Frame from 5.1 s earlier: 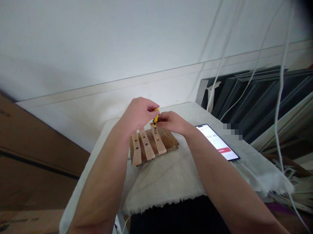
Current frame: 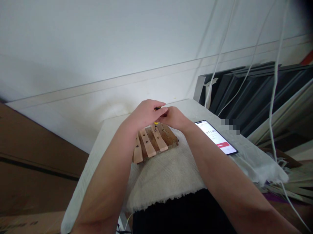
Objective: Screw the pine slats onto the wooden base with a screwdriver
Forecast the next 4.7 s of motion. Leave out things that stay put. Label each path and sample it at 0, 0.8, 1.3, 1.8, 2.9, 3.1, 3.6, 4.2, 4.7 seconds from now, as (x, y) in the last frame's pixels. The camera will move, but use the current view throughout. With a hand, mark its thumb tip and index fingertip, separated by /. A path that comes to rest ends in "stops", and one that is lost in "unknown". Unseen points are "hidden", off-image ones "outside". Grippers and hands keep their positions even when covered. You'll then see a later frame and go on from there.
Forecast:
left hand: (164, 110)/(166, 110) (159, 111)/(156, 108) (161, 114)/(161, 112) (158, 110)/(156, 106) (160, 109)/(158, 107) (159, 111)/(155, 109) stops

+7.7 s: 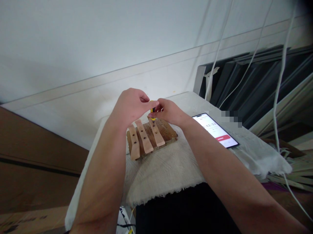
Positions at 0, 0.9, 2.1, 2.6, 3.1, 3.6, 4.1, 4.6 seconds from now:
right hand: (149, 116)/(155, 112) (148, 116)/(150, 115) (148, 117)/(153, 113) (148, 116)/(151, 114) (149, 116)/(150, 113) (148, 119)/(153, 114) (150, 116)/(149, 113) (148, 117)/(148, 113)

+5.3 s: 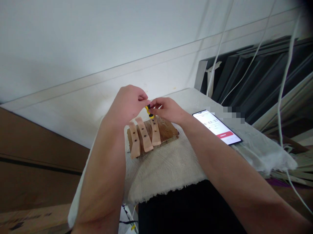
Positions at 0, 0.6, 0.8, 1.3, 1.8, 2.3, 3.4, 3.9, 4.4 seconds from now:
yellow and black screwdriver: (150, 112) (150, 112) (149, 112) (148, 112) (148, 111) (149, 113) (159, 106) (157, 112) (157, 114)
left hand: (150, 102)/(149, 103) (149, 102)/(150, 100) (151, 102)/(146, 106) (150, 105)/(140, 114) (148, 106)/(143, 112) (150, 104)/(146, 108) (153, 116)/(154, 116) (148, 117)/(153, 119) (152, 116)/(153, 119)
right hand: (149, 112)/(149, 110) (149, 112)/(147, 110) (147, 115)/(148, 112) (146, 115)/(149, 112) (149, 114)/(147, 113) (146, 113)/(146, 111) (151, 113)/(150, 112) (152, 122)/(153, 121) (157, 128)/(150, 121)

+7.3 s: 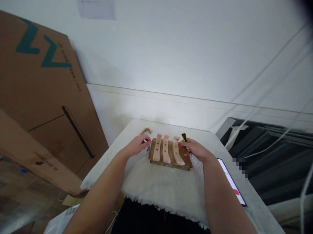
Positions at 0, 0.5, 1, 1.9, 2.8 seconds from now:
yellow and black screwdriver: (186, 142) (187, 143) (185, 142) (183, 144) (192, 137)
dark metal screw: (148, 144) (180, 139) (178, 147) stops
left hand: (151, 142)/(151, 144) (180, 142)/(180, 142) (179, 150)/(177, 150) (178, 151)/(175, 152) (177, 152)/(175, 153)
right hand: (180, 143)/(179, 144) (180, 142)/(178, 144) (181, 143)/(183, 145) (178, 148)/(180, 148) (187, 136)/(185, 134)

